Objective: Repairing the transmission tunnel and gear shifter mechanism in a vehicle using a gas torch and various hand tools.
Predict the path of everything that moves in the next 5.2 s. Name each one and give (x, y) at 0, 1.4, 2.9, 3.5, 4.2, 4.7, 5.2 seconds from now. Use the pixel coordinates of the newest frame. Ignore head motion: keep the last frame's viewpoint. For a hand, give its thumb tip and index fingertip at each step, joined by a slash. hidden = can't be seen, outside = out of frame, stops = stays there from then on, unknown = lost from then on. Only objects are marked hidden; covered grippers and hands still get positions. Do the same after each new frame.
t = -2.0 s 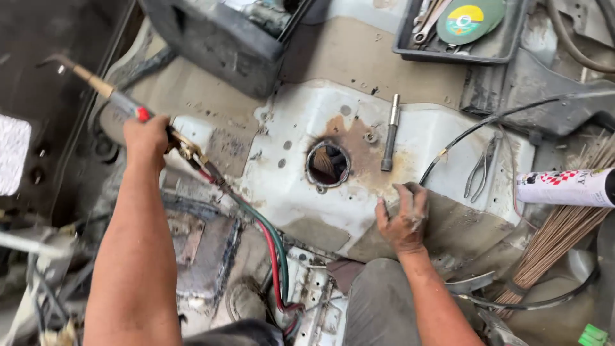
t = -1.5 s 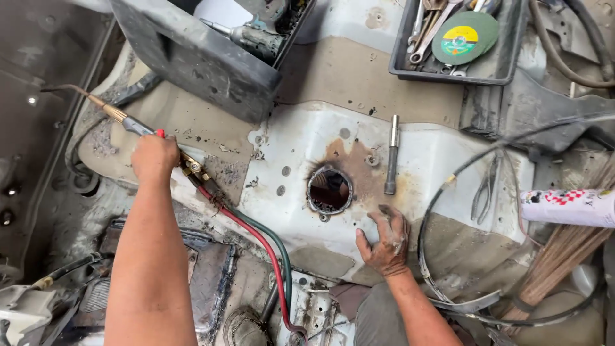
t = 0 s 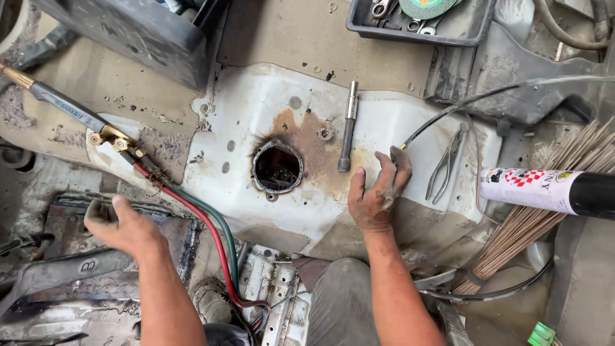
left hand: (118, 197)/(101, 199) (237, 179)/(204, 166) (235, 179)/(200, 169) (227, 182)/(198, 170) (233, 180)/(199, 166) (232, 182)/(194, 168) (237, 182)/(200, 168)
right hand: (361, 171)/(381, 154) (360, 176)/(370, 165) stops

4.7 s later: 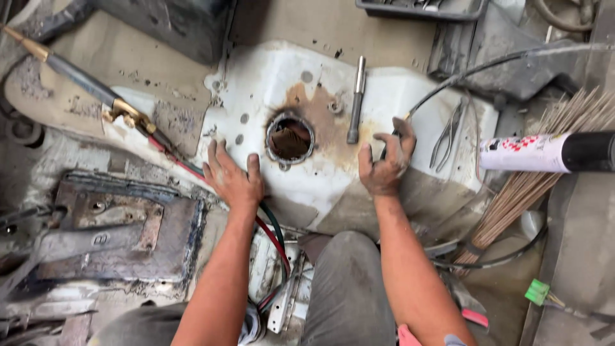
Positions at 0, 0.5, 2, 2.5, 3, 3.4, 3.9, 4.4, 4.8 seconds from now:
right hand: (367, 144)/(378, 135) (369, 146)/(379, 138) (339, 145)/(319, 97) (305, 96)/(275, 41) (325, 80)/(269, 25) (311, 89)/(269, 20) (370, 111)/(369, 78) (369, 118)/(376, 74) (282, 134)/(223, 150)

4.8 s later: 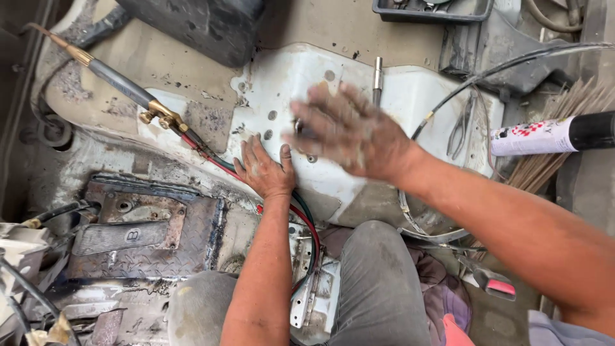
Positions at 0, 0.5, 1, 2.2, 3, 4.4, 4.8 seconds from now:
right hand: (332, 126)/(286, 137) (362, 32)/(313, 31) unknown

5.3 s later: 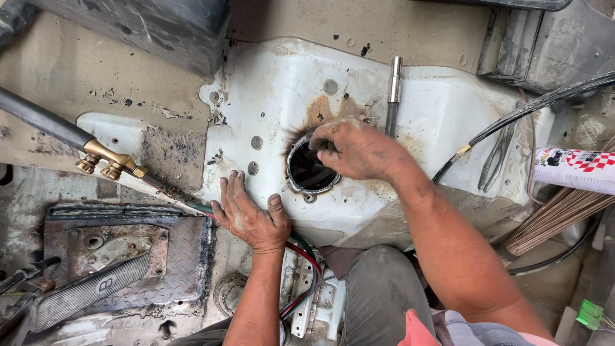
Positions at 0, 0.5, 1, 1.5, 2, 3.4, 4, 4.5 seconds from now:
dark metal gear shift lever: hidden hidden (314, 169) (318, 193) (358, 191) (344, 321) (357, 246) (338, 252)
left hand: (274, 194)/(239, 175) (274, 195)/(239, 177) (273, 197)/(238, 178) (274, 199)/(237, 180) (273, 194)/(234, 177) (317, 230)/(296, 195) (251, 231)/(234, 204) (310, 239)/(305, 204)
right hand: (321, 156)/(319, 145) (337, 143)/(344, 140) (340, 170)/(340, 161) (311, 196)/(319, 181) (343, 173)/(345, 197) (325, 325)/(341, 327) (340, 238)/(344, 259) (321, 242)/(328, 260)

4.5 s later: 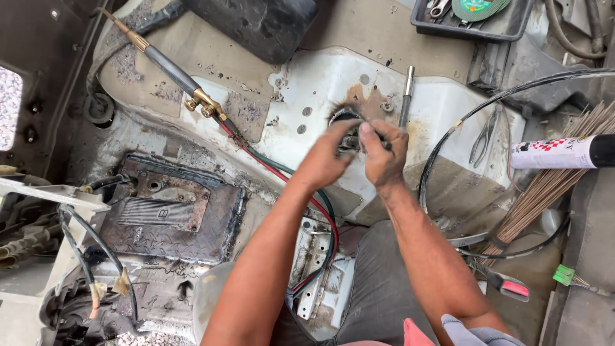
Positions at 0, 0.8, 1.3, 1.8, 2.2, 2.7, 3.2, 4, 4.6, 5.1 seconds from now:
dark metal gear shift lever: (375, 140) (299, 143) (342, 149) (302, 143) (332, 143) (346, 112) (340, 133) (329, 153) (317, 150) (326, 154)
left hand: (352, 148)/(353, 120) (319, 125)/(314, 143) (363, 132)/(354, 147) (317, 121)/(323, 140) (356, 129)/(339, 144) (368, 94)/(354, 117) (367, 117)/(356, 133) (360, 147)/(346, 157) (345, 142)/(331, 156) (349, 141)/(338, 157)
right hand: (366, 127)/(367, 148) (398, 134)/(418, 118) (399, 135)/(411, 126) (404, 137)/(414, 125) (406, 148)/(416, 132) (408, 147)/(419, 132) (406, 151)/(418, 134) (404, 153)/(417, 136) (384, 145)/(416, 112) (346, 141)/(366, 92)

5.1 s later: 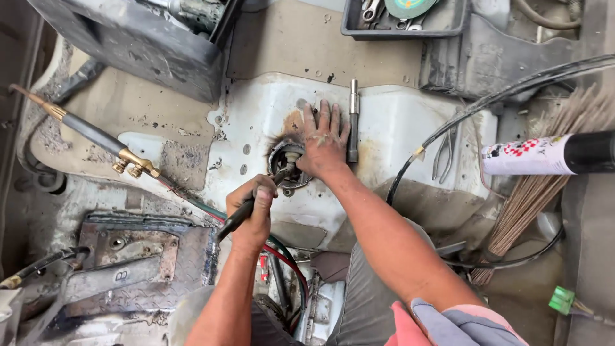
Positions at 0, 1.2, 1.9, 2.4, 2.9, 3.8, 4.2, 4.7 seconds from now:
dark metal gear shift lever: (252, 203) (263, 199) (275, 201) (274, 195) (274, 189) (265, 184) stops
left hand: (268, 187)/(270, 200) (283, 184)/(276, 202) (297, 185)/(282, 202) (292, 179)/(285, 199) (293, 174)/(285, 196) (286, 169)/(277, 194) stops
right hand: (301, 163)/(309, 105) (309, 166)/(300, 111) (310, 164)/(300, 110) (308, 163)/(301, 109) (341, 116)/(345, 91) (304, 167)/(324, 116) stops

